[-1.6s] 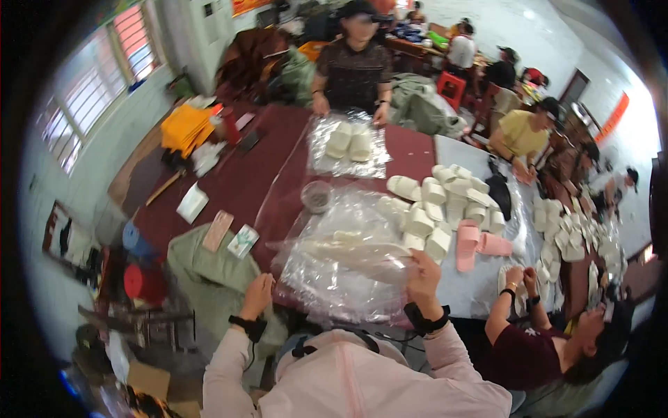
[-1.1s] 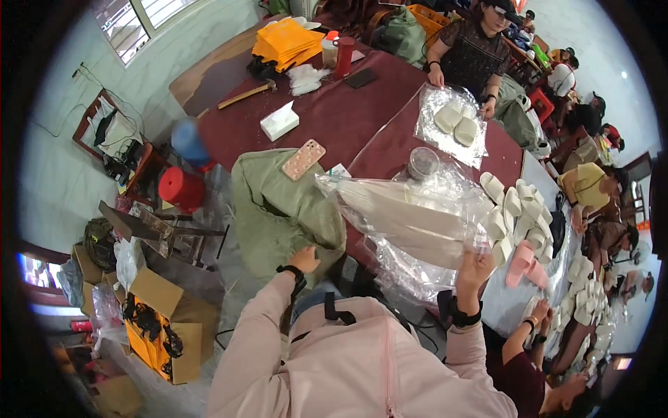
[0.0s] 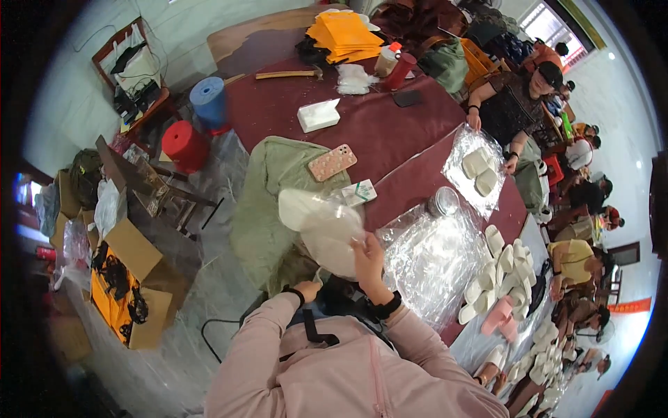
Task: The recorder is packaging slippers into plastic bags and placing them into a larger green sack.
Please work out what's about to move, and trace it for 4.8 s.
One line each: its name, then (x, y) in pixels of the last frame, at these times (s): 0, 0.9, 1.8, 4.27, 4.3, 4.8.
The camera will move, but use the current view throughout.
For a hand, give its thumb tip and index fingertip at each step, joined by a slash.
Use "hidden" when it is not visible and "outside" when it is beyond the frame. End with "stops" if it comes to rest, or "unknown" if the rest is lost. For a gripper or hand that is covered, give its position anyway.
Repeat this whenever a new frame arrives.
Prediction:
white slippers wrapped in clear plastic: (324, 230) (320, 254) (311, 252) hidden hidden hidden
large green woven sack: (269, 214) (278, 220) (276, 232) (267, 216) (265, 215) (286, 197)
left hand: (314, 294)/(316, 290) (293, 295)/(289, 294) (266, 291)/(273, 291) (181, 219)/(189, 221) (180, 219)/(188, 221) (258, 252)/(252, 248)
right hand: (352, 241)/(355, 240) (337, 255)/(344, 255) (327, 244)/(331, 245) (296, 262)/(292, 247) (294, 257)/(291, 242) (256, 229)/(249, 196)

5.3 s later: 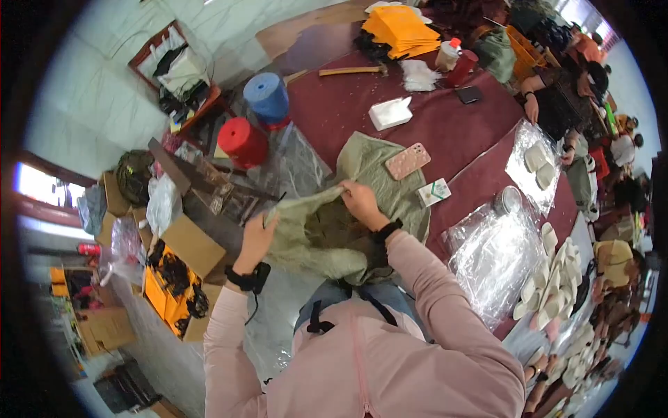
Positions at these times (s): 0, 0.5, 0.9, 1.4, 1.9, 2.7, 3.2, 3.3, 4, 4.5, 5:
large green woven sack: (344, 219) (332, 239) (345, 234) (351, 205) (340, 172) (353, 165) (360, 165) (359, 166) (361, 175) (351, 175) (356, 176)
wooden-handled hammer: (353, 70) (353, 70) (353, 70) (353, 70) (353, 70) (353, 70) (361, 77) (353, 78) (330, 117) (316, 110) (338, 106)
left hand: (277, 220)/(270, 218) (271, 239)/(265, 236) (281, 228)/(278, 223) (296, 174)/(296, 166) (309, 134)/(309, 130) (337, 116)/(342, 101) (337, 91)/(337, 85) (337, 93)/(333, 92) (304, 135)/(303, 138) (287, 109)/(291, 104) (319, 88)/(323, 84)
right hand: (344, 193)/(341, 188) (334, 198)/(332, 192) (357, 188)/(355, 185) (380, 164)/(378, 163) (373, 132)/(376, 134) (340, 146)/(352, 130) (341, 145)/(349, 126) (338, 144)/(348, 125) (349, 150)/(362, 135) (352, 147)/(364, 133) (365, 149)/(370, 131)

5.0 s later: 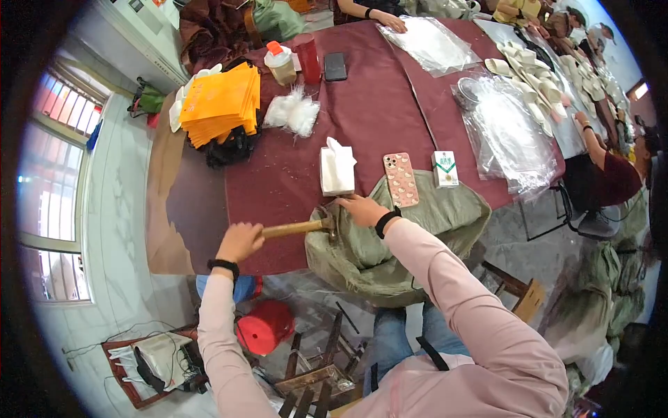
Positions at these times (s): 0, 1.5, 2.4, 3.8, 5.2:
large green woven sack: (391, 242) (410, 246) (406, 239) stops
wooden-handled hammer: (295, 228) (294, 198) stops
left hand: (261, 241)/(257, 233) (383, 313)/(388, 303) (461, 334)/(459, 322) (565, 178)/(567, 170) (571, 151)/(565, 158)
right hand: (356, 216)/(336, 202) (464, 276)/(461, 272) (489, 284)/(485, 274) (564, 248)/(549, 240) (550, 95)/(547, 87)

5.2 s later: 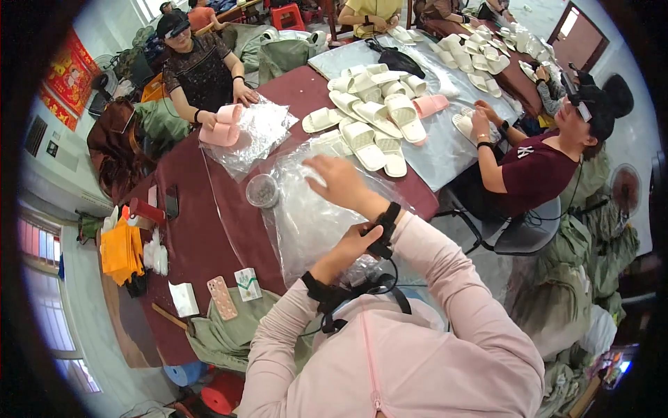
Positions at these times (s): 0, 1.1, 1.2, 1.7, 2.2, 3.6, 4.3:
pair of white slippers: hidden hidden hidden hidden hidden (396, 94) (348, 177)
left hand: (380, 227)/(384, 231) (331, 229)/(326, 221) (340, 245)/(334, 235) (358, 255)/(352, 240) (362, 256)/(358, 239) (362, 244)/(356, 232) (364, 258)/(365, 247)
right hand: (312, 175)/(308, 165) (361, 232)/(352, 222) (367, 244)/(353, 232) (378, 240)/(364, 227) (373, 188)/(370, 179) (421, 118)/(409, 113) (368, 202)/(365, 205)

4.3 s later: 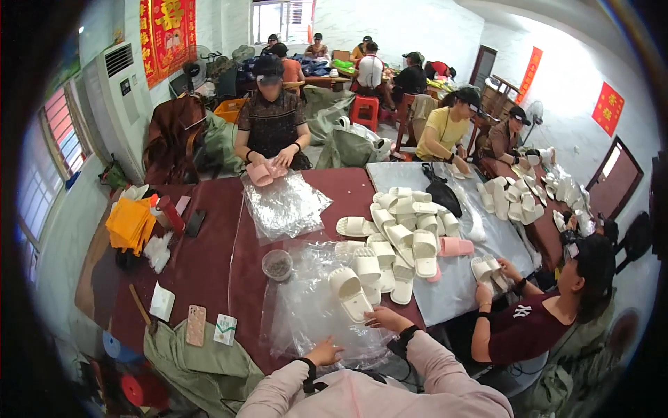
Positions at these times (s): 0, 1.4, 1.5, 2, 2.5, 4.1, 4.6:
pair of white slippers: (356, 286) (351, 284) (352, 283) (362, 284) (365, 323) (383, 343) (378, 332)
clear plastic bag: (318, 305) (318, 305) (318, 305) (318, 305) (318, 305) (331, 298) (329, 294)
left hand: (338, 359)/(344, 350) (334, 368)/(341, 355) (333, 368)/(340, 356) (334, 369)/(340, 355) (341, 361)/(350, 342) (344, 314)/(344, 312) (346, 318)/(348, 314)
right hand: (364, 315)/(360, 316) (349, 293)/(350, 288) (349, 293)/(351, 289) (361, 288)/(362, 276) (374, 320)/(370, 319) (384, 344)/(380, 339) (373, 334)/(371, 327)

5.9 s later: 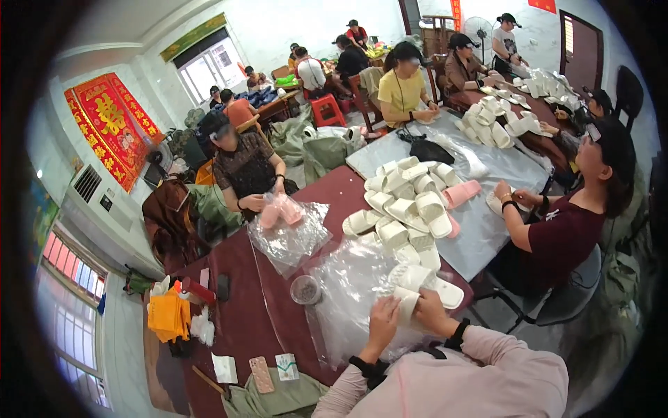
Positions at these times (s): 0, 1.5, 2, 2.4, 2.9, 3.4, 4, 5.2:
pair of white slippers: (417, 289) (404, 282) (408, 280) (405, 283) (396, 284) (403, 295) stops
clear plastic bag: (358, 293) (377, 289) (375, 295) (365, 299) (357, 301) (362, 298) (365, 296) (366, 288)
clear plastic bag: hidden (261, 260) (261, 260) (261, 260) (244, 354) (253, 284) (244, 249) (244, 249)
left hand: (397, 308)/(399, 300) (379, 309)/(376, 297) (361, 331)/(354, 321) (293, 346)/(272, 352) (285, 342)/(275, 326) (285, 285)/(289, 273) (334, 318)/(325, 305) (367, 319)/(362, 313)

